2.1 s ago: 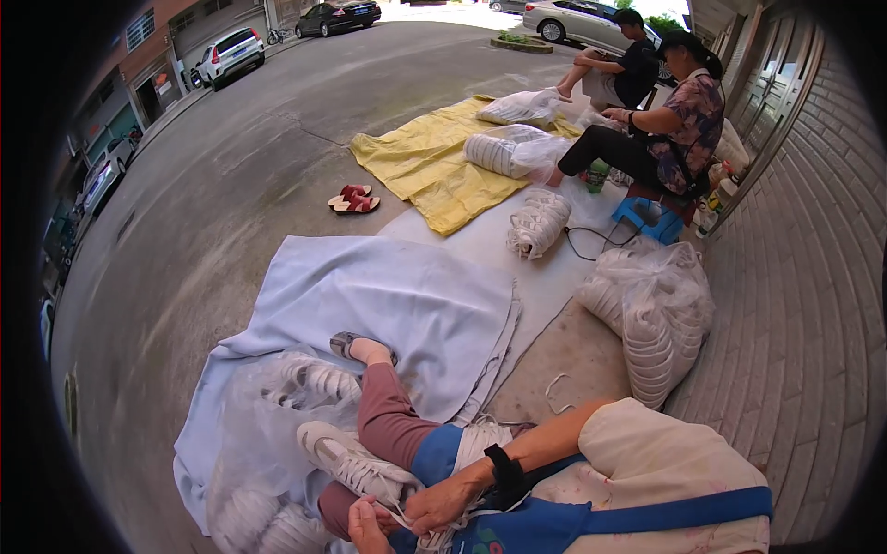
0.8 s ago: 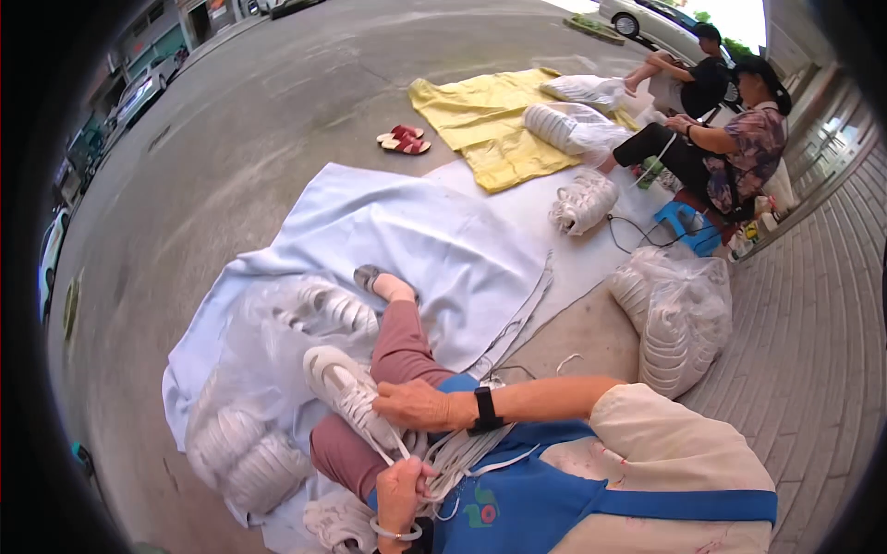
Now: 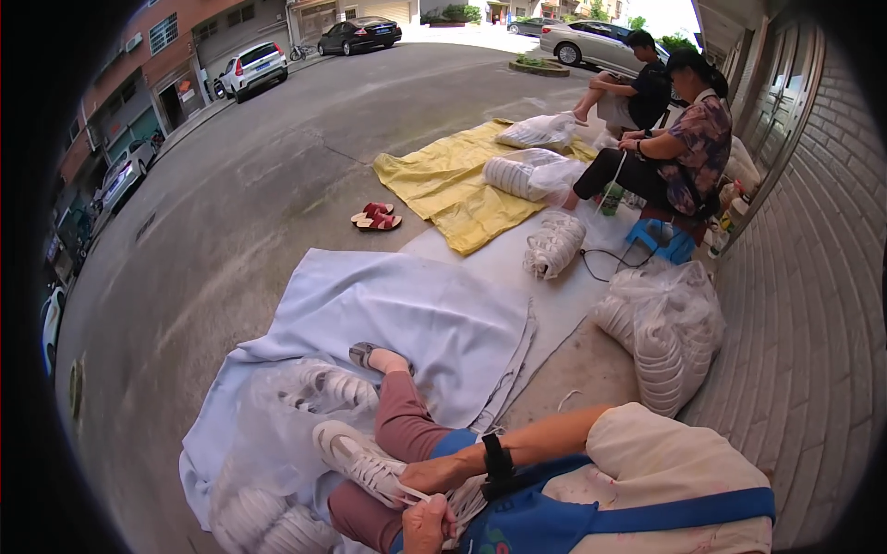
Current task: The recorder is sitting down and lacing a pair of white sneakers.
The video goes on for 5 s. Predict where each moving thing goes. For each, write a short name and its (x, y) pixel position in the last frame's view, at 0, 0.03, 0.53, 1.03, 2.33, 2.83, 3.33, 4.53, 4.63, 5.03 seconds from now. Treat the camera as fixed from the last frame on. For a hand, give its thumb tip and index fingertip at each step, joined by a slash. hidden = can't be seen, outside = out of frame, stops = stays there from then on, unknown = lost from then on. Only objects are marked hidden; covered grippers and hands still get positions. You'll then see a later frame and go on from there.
left hand: (434, 496)/(447, 520) (442, 490)/(453, 515) outside outside (381, 513)/(388, 515) (372, 510)/(379, 507) (370, 505)/(375, 503) (375, 499)/(370, 499) (375, 497)/(372, 499) (383, 501)/(371, 499)
right hand: (403, 498)/(405, 505) (397, 500)/(398, 509) (403, 451)/(413, 457) (424, 407)/(430, 414) (432, 460)/(431, 458) (408, 456)/(405, 453) (416, 457)/(418, 456) (406, 457)/(411, 457) (407, 457)/(414, 457) (406, 468)/(409, 459)

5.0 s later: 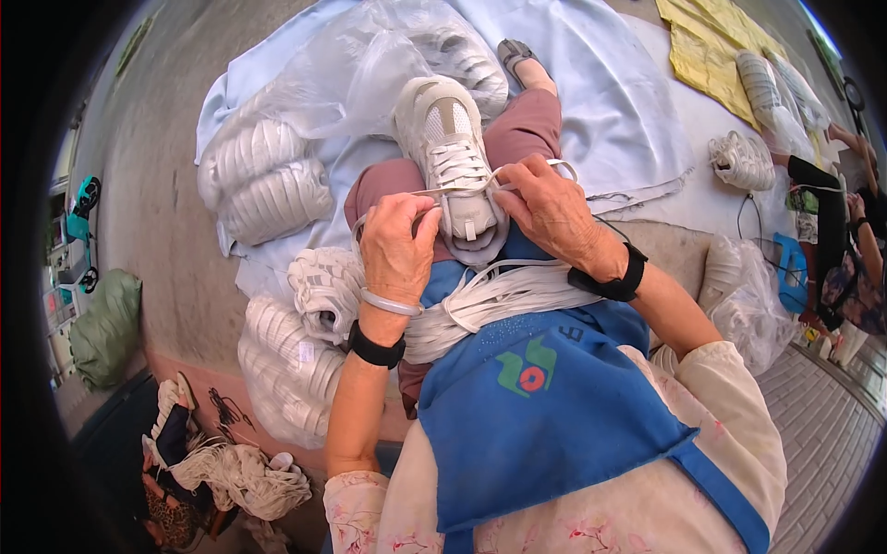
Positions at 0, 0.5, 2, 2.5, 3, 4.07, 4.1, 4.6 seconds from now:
white sneaker: (452, 166) (449, 167) (489, 123) (480, 122) (484, 133) (454, 151) stops
white shoelace: (462, 186) (462, 188) hidden hidden (526, 174) (460, 164) (460, 164) (452, 163)
left hand: (439, 215)/(426, 201) (432, 222)/(426, 203) (473, 146)/(472, 160) (449, 165)/(449, 168) (495, 191)/(483, 159) (393, 172)/(387, 170) (399, 173)/(391, 169) (415, 206)/(407, 204)
right hand: (502, 198)/(513, 190) (499, 208)/(500, 190) (468, 139)/(467, 133) (460, 146)/(456, 145) (440, 155)/(434, 152) (496, 186)/(507, 185) (496, 189)/(507, 187) (488, 184)/(496, 184)

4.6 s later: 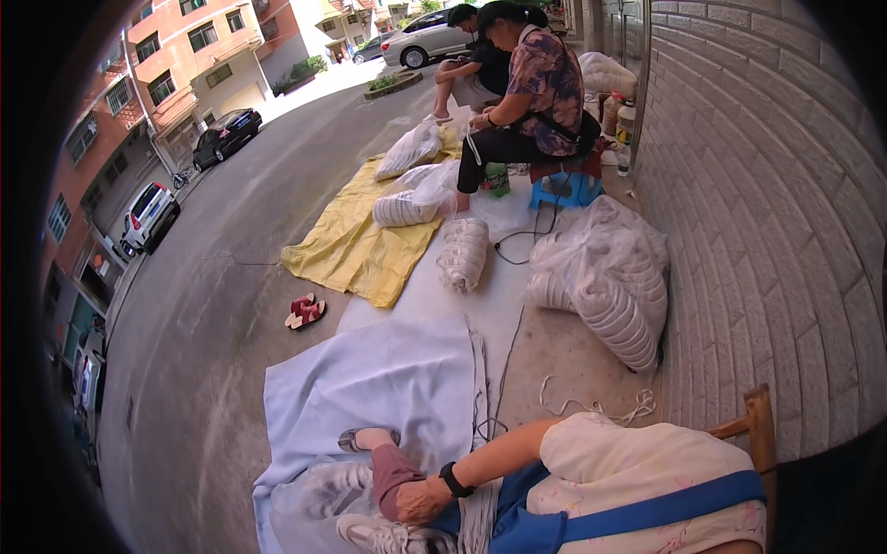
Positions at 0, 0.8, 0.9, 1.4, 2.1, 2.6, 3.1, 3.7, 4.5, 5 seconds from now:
white sneaker: (385, 536) (388, 544) (388, 545) (391, 545) (390, 544) (383, 534) (375, 542) (369, 537) (371, 533) (367, 539)
left hand: outside outside outside outside outside outside outside outside (375, 544)/(382, 546) outside
right hand: (417, 521)/(420, 516) (412, 515)/(412, 513) (417, 519)/(419, 517) (412, 523)/(412, 522) (417, 528)/(424, 523) (416, 522)/(416, 517) (417, 540)/(409, 533) (419, 553)/(413, 547) outside (411, 550)/(400, 544)

